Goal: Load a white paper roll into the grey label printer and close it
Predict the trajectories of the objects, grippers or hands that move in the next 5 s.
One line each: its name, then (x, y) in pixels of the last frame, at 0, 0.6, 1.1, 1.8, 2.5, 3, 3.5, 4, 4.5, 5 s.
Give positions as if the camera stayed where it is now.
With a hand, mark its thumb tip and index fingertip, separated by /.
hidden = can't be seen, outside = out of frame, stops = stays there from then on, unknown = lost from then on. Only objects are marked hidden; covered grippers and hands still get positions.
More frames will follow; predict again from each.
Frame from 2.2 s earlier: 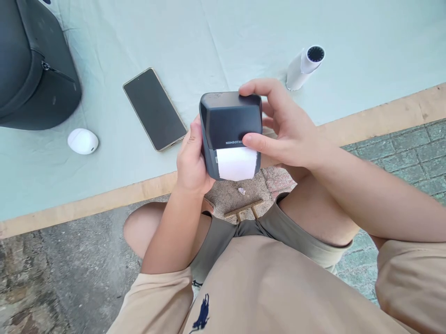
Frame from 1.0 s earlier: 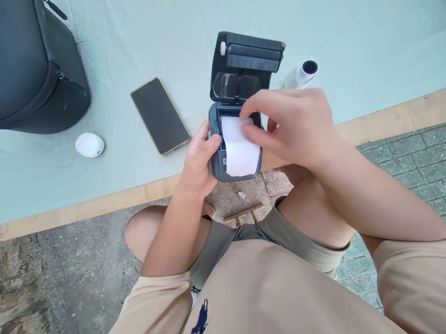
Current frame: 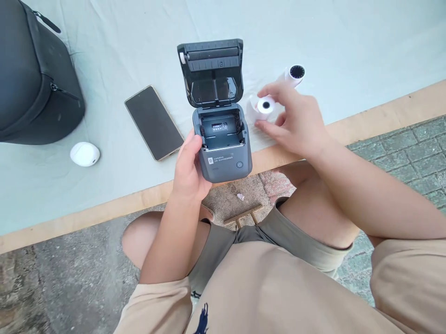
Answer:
grey label printer: (221, 128) (222, 127) (222, 130) (215, 130) (222, 128) (225, 146) (225, 145) (225, 143) (228, 145) (230, 130)
thin white paper roll with wide black core: (292, 78) (298, 69) (247, 111) (215, 136) (225, 143) (228, 174) (230, 170) (229, 168) (231, 171) (230, 143)
left hand: (196, 130)/(215, 129) (198, 129)/(216, 130) (208, 134)/(215, 120) (201, 131)/(211, 122) (226, 159)/(215, 125) (210, 150)/(212, 122) (195, 133)/(214, 122) (191, 128)/(215, 128) (191, 129)/(223, 128) (208, 134)/(225, 124)
right hand: (259, 126)/(257, 100) (287, 85)/(301, 32) (245, 132)/(246, 90) (221, 139)/(228, 142) (249, 98)/(235, 65) (234, 153)/(233, 121) (237, 151)/(229, 120) (240, 155)/(226, 115) (241, 163)/(229, 112) (257, 122)/(255, 118)

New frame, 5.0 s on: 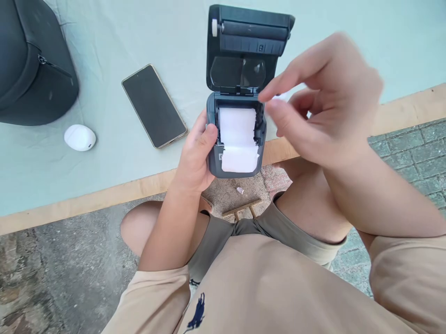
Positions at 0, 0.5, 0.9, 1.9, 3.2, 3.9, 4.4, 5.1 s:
grey label printer: (238, 116) (240, 118) (241, 117) (236, 114) (225, 109) (232, 113) (226, 110) (231, 121)
thick white paper roll with small core: (272, 98) (272, 98) (272, 98) (272, 98) (299, 71) (237, 120) (229, 130) (234, 141)
thin white paper roll with wide black core: (237, 130) (243, 132) (244, 131) (306, 63) hidden (308, 62) stops
left hand: (213, 118)/(231, 110) (221, 121)/(234, 106) (221, 121)/(234, 106) (213, 112)/(232, 112) (197, 107)/(219, 96) (225, 125)/(225, 106) (229, 136)/(221, 111) (235, 144)/(224, 118)
right hand: (270, 105)/(268, 101) (253, 133)/(240, 116) (252, 134)/(240, 117) (291, 89)/(301, 57) (280, 94)/(281, 39) (254, 114)/(245, 117) (240, 136)/(242, 130) (252, 115)/(247, 107)

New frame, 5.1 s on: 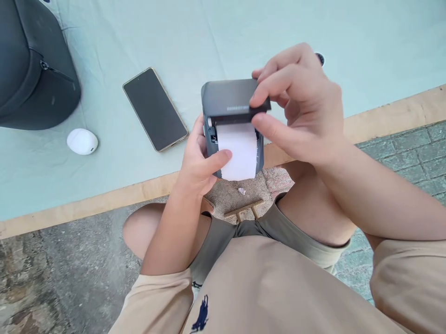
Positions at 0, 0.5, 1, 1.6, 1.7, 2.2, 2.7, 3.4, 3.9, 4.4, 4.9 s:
grey label printer: (233, 125) (231, 135) (233, 132) (236, 121) (234, 114) (237, 118) (227, 114) (226, 114) (227, 111) (231, 115) (227, 114)
thick white paper roll with small core: (236, 145) (235, 166) (237, 161) (237, 126) (236, 126) (240, 134) (299, 66) (264, 100) stops
thin white paper roll with wide black core: (318, 60) (318, 60) (318, 60) (318, 60) (318, 60) (318, 60) (318, 60) (318, 60) (334, 50) (237, 94) (224, 128)
left hand: (237, 148)/(226, 121) (221, 135)/(224, 113) (188, 115)/(223, 114) (205, 115)/(226, 108) (207, 115)/(226, 109) (217, 118)/(230, 111) (194, 113)/(220, 107) (189, 111)/(222, 109) (192, 110)/(221, 110) (221, 124)/(220, 107) (220, 126)/(221, 110)
right hand: (254, 119)/(249, 111) (239, 144)/(232, 97) (248, 136)/(236, 92) (265, 71)/(262, 65) (278, 45)/(275, 50) (246, 132)/(235, 116) (274, 75)/(284, 64) (292, 91)/(305, 43) (335, 44)/(326, 28) (252, 111)/(246, 110) (232, 146)/(232, 147)

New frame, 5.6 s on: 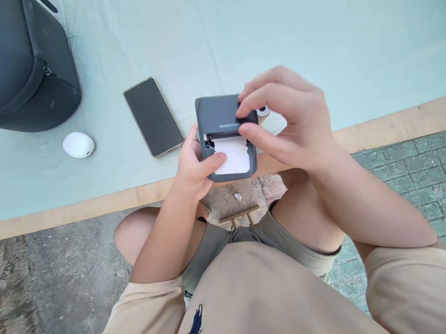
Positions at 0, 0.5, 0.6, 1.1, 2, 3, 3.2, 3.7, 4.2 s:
grey label printer: (226, 136) (227, 144) (228, 142) (232, 144) (230, 134) (217, 119) (216, 118) (225, 122) (229, 127)
thick white paper roll with small core: (263, 112) (263, 112) (263, 112) (263, 112) (263, 112) (263, 112) (258, 107) hidden (221, 129)
thin white paper roll with wide black core: (231, 154) (233, 168) (235, 166) (232, 168) (241, 138) (307, 85) stops
left hand: (229, 152)/(219, 123) (222, 138)/(224, 125) (214, 132)/(222, 123) (199, 122)/(218, 127) (211, 129)/(226, 125) (183, 119)/(216, 116) (177, 120)/(215, 117) (199, 125)/(219, 117) (219, 138)/(217, 120)
right hand: (246, 122)/(241, 118) (242, 145)/(230, 127) (244, 144)/(234, 128) (241, 156)/(230, 121) (251, 147)/(240, 120) (259, 125)/(259, 93) (251, 122)/(247, 82) (253, 124)/(255, 67) (234, 130)/(237, 135)

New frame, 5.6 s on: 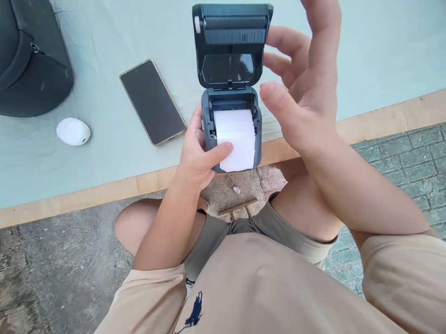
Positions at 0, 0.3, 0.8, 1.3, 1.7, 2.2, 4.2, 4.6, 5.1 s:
grey label printer: (231, 111) (230, 123) (231, 130) (232, 130) (232, 129) (232, 124) (218, 96) stops
thick white paper roll with small core: (234, 133) (234, 147) (233, 162) (235, 160) (235, 159) (235, 156) (284, 80) (274, 84) (265, 96)
left hand: (236, 144)/(225, 107) (235, 147)/(220, 110) (222, 127)/(225, 111) (225, 130)/(226, 108) (219, 122)/(225, 107) (191, 102)/(232, 104) (193, 96)/(221, 93) (184, 92)/(225, 96) (176, 96)/(221, 100)

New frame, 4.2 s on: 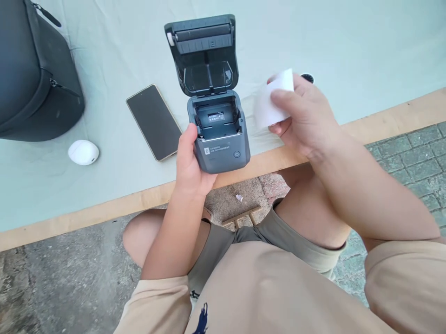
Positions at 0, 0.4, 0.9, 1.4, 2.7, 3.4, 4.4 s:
grey label printer: (216, 116) (218, 115) (218, 114) (220, 115) (221, 117) (227, 124) (230, 134)
thick white paper roll with small core: (276, 98) (267, 102) (260, 112) stops
thin white paper roll with wide black core: (307, 80) (307, 80) (307, 80) (315, 69) (225, 129) (230, 135) (236, 159)
left hand: (194, 118)/(219, 113) (185, 115)/(223, 115) (178, 118)/(219, 119) (186, 119)/(220, 121) (192, 121)/(216, 125) (232, 142)/(221, 122) (190, 117)/(228, 117)
right hand: (270, 89)/(267, 88) (250, 115)/(266, 98) (295, 96)/(308, 58) (311, 77)/(335, 30) (232, 137)/(235, 144) (253, 92)/(248, 87) (255, 134)/(239, 114)

